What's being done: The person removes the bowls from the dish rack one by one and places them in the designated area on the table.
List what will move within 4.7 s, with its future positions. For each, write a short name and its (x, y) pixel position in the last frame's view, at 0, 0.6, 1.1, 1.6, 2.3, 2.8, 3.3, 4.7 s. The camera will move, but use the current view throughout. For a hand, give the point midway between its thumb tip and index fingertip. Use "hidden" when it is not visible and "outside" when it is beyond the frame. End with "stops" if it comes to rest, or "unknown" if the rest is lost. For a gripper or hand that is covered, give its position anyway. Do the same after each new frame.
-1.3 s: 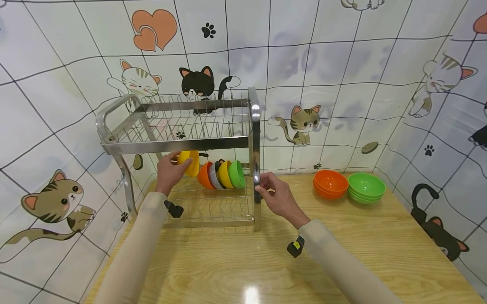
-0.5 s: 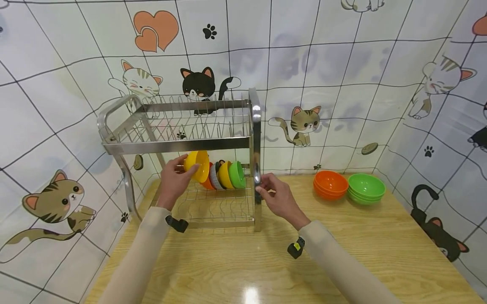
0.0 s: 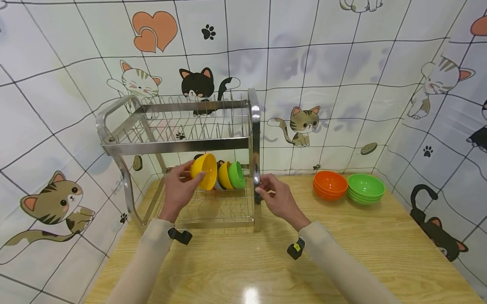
yellow plastic bowl: (205, 171) (214, 181) (224, 189) (238, 198) (260, 207) (267, 210) (275, 204) (294, 175)
left hand: (201, 167) (210, 176) (216, 184) (225, 192) (248, 201) (254, 203) (261, 200) (260, 177)
right hand: (259, 186) (260, 187) (264, 192) (267, 204) (276, 225) (282, 235) (292, 227) (302, 189)

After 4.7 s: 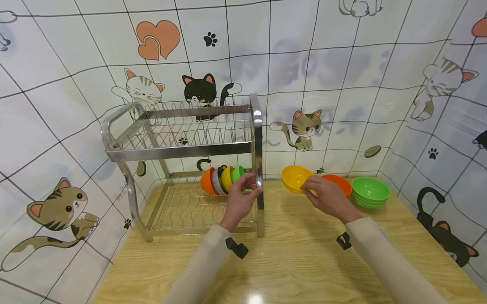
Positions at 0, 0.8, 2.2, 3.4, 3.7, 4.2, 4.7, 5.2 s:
yellow plastic bowl: (297, 179) (298, 189) (299, 191) stops
left hand: (263, 181) (263, 183) (263, 184) (263, 185) (264, 186) (263, 184) (249, 175) (230, 166)
right hand: (305, 192) (304, 200) (303, 204) (301, 192) (296, 190) (285, 188) (273, 185) (264, 183)

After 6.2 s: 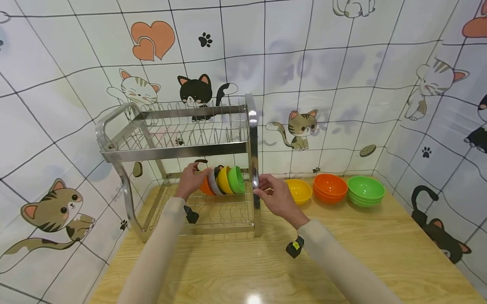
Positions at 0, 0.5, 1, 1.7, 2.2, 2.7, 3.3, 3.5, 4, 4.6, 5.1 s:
orange plastic bowl: (205, 183) (205, 182) (205, 182) (202, 179) (196, 176) (194, 174) (199, 171) (202, 171) (208, 176) (219, 185) (230, 192)
left hand: (207, 166) (207, 175) (209, 178) (204, 174) (197, 171) (191, 168) (197, 165) (200, 165) (205, 170) (214, 178) (222, 186)

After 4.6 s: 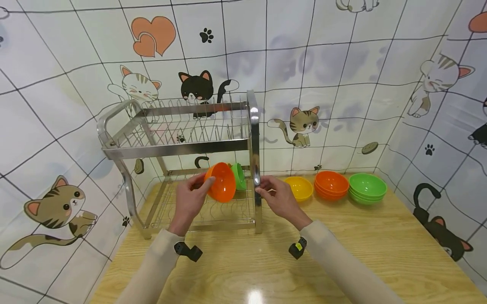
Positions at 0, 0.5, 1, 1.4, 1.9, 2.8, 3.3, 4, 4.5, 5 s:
orange plastic bowl: (221, 182) (232, 190) (240, 196) (248, 200) (257, 204) (266, 204) (280, 193) (300, 178) (316, 171) (328, 170)
left hand: (215, 176) (224, 184) (229, 189) (236, 192) (246, 194) (252, 193) (255, 185) (259, 176) stops
right hand: (259, 186) (265, 188) (271, 194) (269, 212) (272, 225) (279, 229) (294, 217) (311, 197) (322, 187) (331, 182)

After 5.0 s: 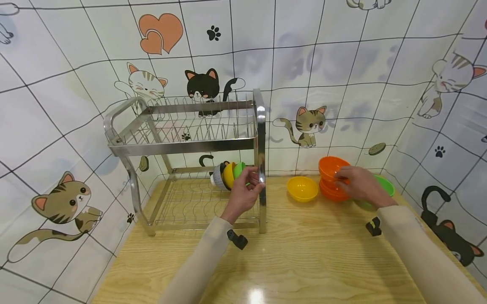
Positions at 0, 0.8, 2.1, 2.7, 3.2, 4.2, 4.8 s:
orange plastic bowl: (334, 171) (336, 179) stops
left hand: (266, 178) (266, 178) (266, 180) (265, 180) (266, 180) (259, 175) (238, 166)
right hand: (338, 183) (341, 190) (339, 194) (337, 190) (326, 184) (287, 185) (269, 181)

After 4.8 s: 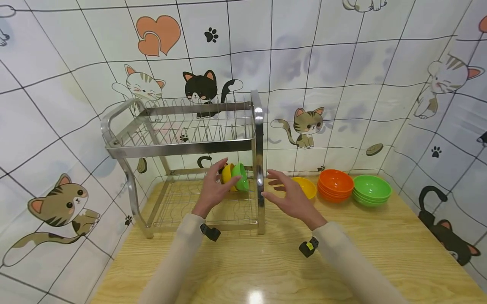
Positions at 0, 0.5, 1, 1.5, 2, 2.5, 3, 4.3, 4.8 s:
gray ribbed bowl: (216, 178) (216, 178) (216, 178) (219, 180) (218, 180) (218, 180) (218, 178) (209, 168) (210, 167)
left hand: (236, 168) (224, 162) (218, 164) (217, 173) (216, 173) (217, 174) (219, 174) (207, 168) (206, 167)

